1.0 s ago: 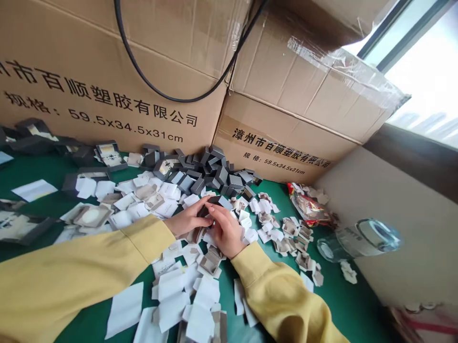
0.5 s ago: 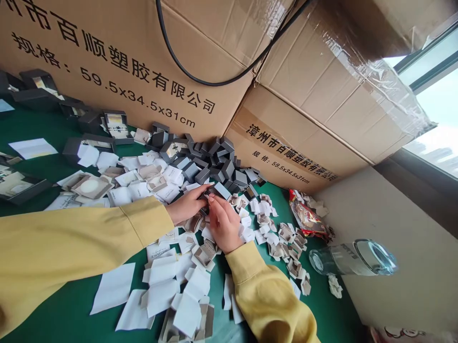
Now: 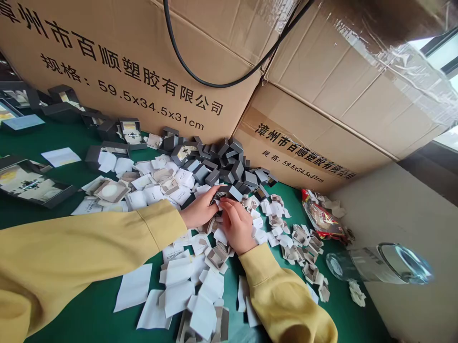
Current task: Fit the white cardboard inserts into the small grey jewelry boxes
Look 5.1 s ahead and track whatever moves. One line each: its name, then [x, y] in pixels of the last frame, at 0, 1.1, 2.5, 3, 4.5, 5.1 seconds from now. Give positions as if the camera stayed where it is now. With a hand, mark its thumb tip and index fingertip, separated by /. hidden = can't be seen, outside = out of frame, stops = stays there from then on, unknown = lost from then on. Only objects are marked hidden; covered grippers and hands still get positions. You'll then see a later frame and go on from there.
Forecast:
left hand: [222, 204]/[229, 186] [218, 203]/[227, 187] [216, 198]/[221, 190] [216, 199]/[221, 193] [218, 194]/[219, 186] [215, 193]/[217, 186]
right hand: [227, 210]/[217, 205] [225, 212]/[217, 209] [225, 215]/[217, 194] [223, 212]/[217, 192] [227, 204]/[226, 196] [224, 209]/[226, 195]

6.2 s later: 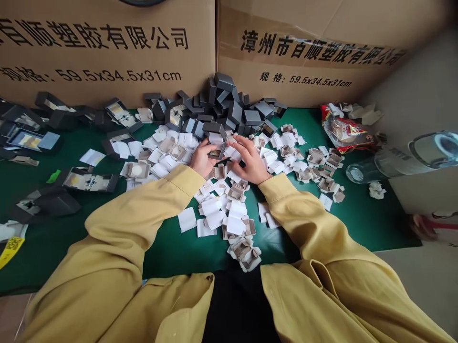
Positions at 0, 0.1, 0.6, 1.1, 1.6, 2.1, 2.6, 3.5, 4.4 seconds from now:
small grey jewelry box: [216, 148] [214, 145] [215, 145] [217, 146] [216, 146] [220, 145] [225, 145] stops
white cardboard insert: [232, 151] [232, 148] [232, 146] [231, 146] [233, 145] [233, 147] [239, 143] [241, 148] [238, 149]
left hand: [217, 147]/[219, 138] [216, 146]/[218, 138] [215, 145]/[218, 136] [219, 147]/[222, 138] [219, 146]/[220, 137] [222, 145]/[222, 137] [219, 140]/[226, 139] [220, 139]/[227, 137] [224, 141]/[230, 135]
right hand: [234, 160]/[229, 142] [233, 159]/[232, 140] [234, 156]/[234, 138] [232, 155]/[233, 138] [233, 154]/[234, 139] [230, 158]/[231, 140] [236, 151]/[238, 135] [237, 159]/[239, 141] [234, 157]/[235, 142]

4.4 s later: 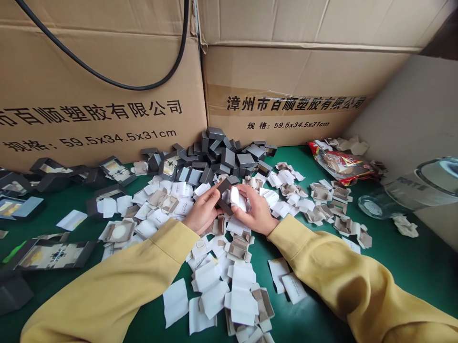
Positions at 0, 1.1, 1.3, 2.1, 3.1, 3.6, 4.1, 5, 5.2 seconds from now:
small grey jewelry box: [224, 195] [229, 188] [228, 190] [210, 190] [228, 198] [230, 199] stops
white cardboard insert: [236, 197] [239, 186] [237, 185] [235, 182] stops
left hand: [221, 189]/[226, 181] [226, 198]/[224, 181] [222, 193]/[222, 180] [200, 183]/[214, 185] [225, 190]/[229, 188] [225, 190]/[231, 189] unknown
right hand: [233, 207]/[233, 189] [235, 197]/[237, 178] [235, 198]/[239, 177] [225, 217]/[224, 210] [241, 197]/[237, 197] [239, 197]/[234, 194] [242, 195]/[238, 194] [241, 195]/[235, 194] [242, 194]/[237, 190]

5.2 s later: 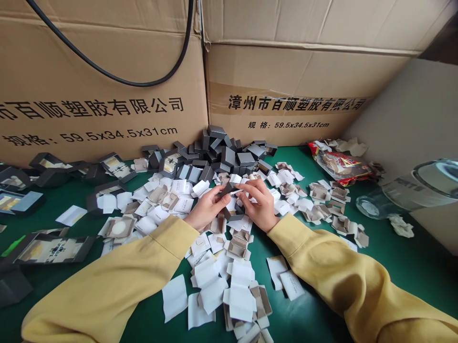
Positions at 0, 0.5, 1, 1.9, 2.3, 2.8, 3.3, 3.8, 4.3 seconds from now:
small grey jewelry box: [231, 199] [232, 201] [232, 201] [231, 204] [233, 203] [232, 203] [232, 205] [231, 208] [216, 198]
left hand: [231, 196]/[232, 191] [233, 199]/[235, 192] [232, 198]/[234, 196] [230, 194]/[232, 197] [233, 197]/[235, 190] [226, 191]/[228, 198] [227, 192]/[231, 194] [233, 199]/[235, 195] [217, 186]/[224, 182]
right hand: [242, 192]/[237, 188] [240, 195]/[236, 193] [241, 196]/[235, 196] [238, 196]/[230, 194] [240, 194]/[236, 195] [240, 195]/[236, 197] [239, 194]/[236, 198] [237, 196]/[238, 194] [235, 198]/[237, 192]

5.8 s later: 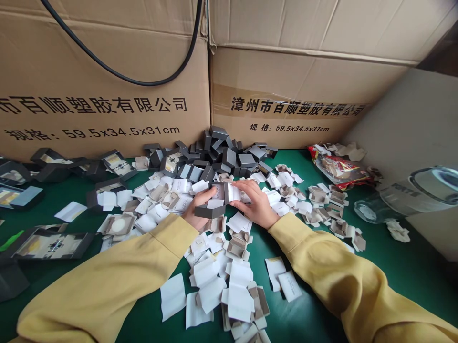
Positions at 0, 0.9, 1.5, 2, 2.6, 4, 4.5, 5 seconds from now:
small grey jewelry box: [213, 201] [214, 203] [215, 203] [218, 200] [215, 196] [218, 191] stops
left hand: [217, 186]/[226, 186] [218, 188]/[225, 190] [218, 188]/[225, 190] [219, 187]/[220, 186] [215, 183]/[215, 179] [228, 198]/[224, 181] [228, 198]/[223, 181] [226, 194]/[220, 179]
right hand: [232, 204]/[231, 185] [231, 204]/[229, 187] [232, 203]/[230, 188] [238, 191]/[240, 181] [235, 194]/[235, 182] [231, 203]/[230, 186] [229, 206]/[227, 189] [228, 207]/[228, 199]

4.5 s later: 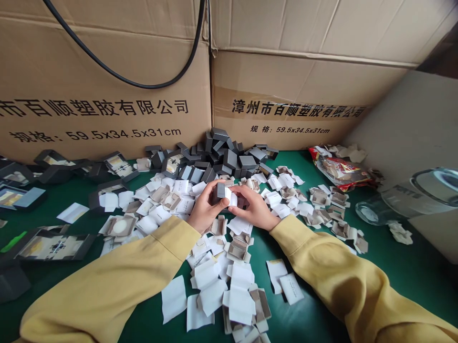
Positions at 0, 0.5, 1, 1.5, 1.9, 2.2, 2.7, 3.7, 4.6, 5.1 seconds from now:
left hand: [229, 199]/[224, 182] [228, 196]/[221, 180] [221, 190]/[216, 180] [231, 201]/[225, 184] [232, 201]/[227, 184] [231, 200]/[226, 180] [231, 198]/[223, 176] [223, 191]/[216, 178] [224, 203]/[228, 192] [226, 199]/[223, 181]
right hand: [230, 208]/[228, 190] [229, 208]/[229, 201] [229, 210]/[227, 202] [232, 203]/[232, 201] [227, 211]/[227, 195] [230, 206]/[227, 199] [228, 204]/[225, 203] [225, 210]/[218, 200] [231, 201]/[223, 194] [232, 200]/[232, 206]

